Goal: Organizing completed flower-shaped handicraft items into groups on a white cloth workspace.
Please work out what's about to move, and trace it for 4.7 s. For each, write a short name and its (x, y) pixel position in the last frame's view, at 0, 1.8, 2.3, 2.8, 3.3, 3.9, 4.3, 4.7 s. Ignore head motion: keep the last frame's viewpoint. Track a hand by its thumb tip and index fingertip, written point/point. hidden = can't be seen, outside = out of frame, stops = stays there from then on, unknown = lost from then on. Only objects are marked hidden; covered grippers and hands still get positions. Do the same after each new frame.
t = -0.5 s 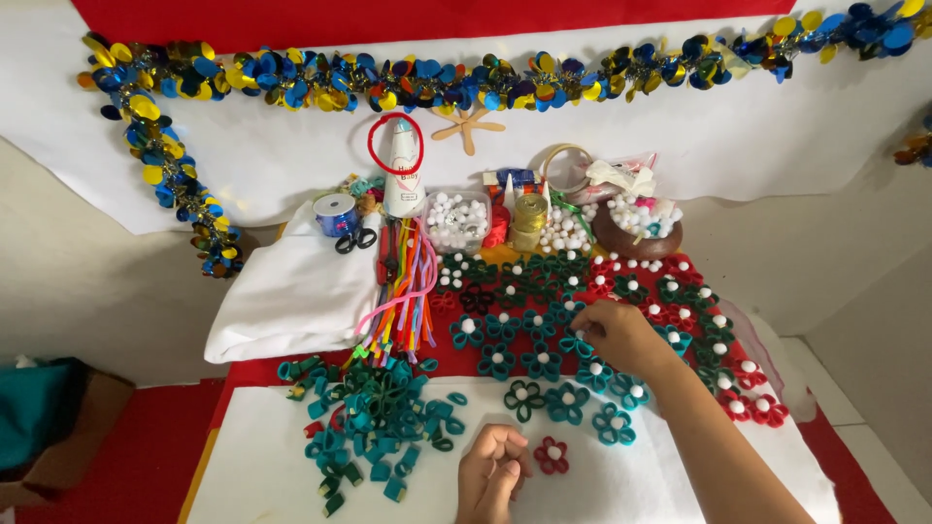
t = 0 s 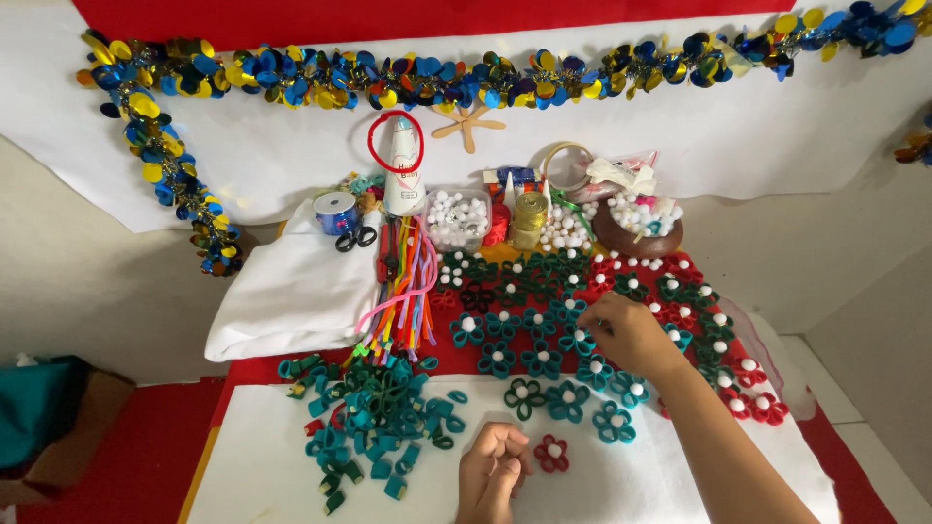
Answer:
left hand: (514, 452)/(526, 446) (514, 450)/(526, 461) (514, 466)/(520, 454) (500, 453)/(509, 456) (502, 457)/(510, 458) (497, 458)/(509, 462) (504, 461)/(514, 465) (542, 481)/(543, 486)

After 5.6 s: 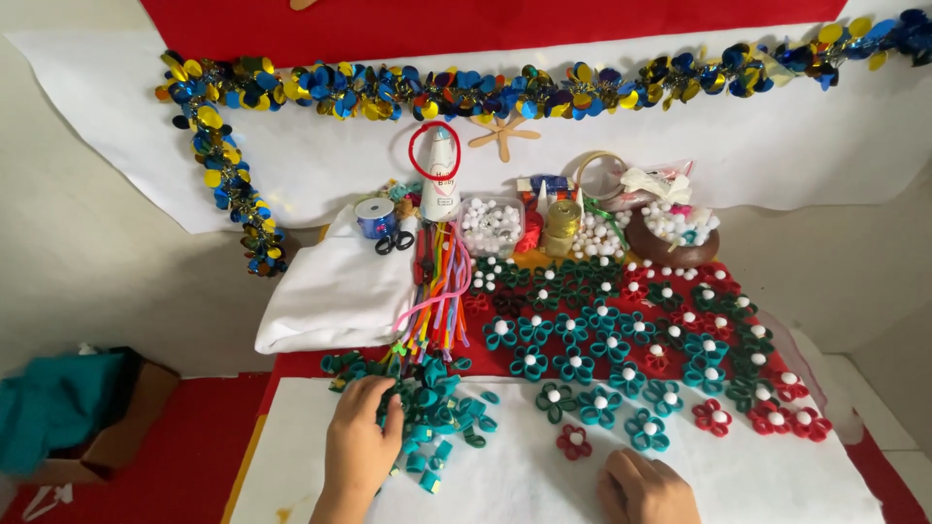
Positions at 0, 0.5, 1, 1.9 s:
left hand: (395, 398)/(391, 381) (356, 385)/(350, 371) (384, 391)/(380, 376) (432, 406)/(422, 409)

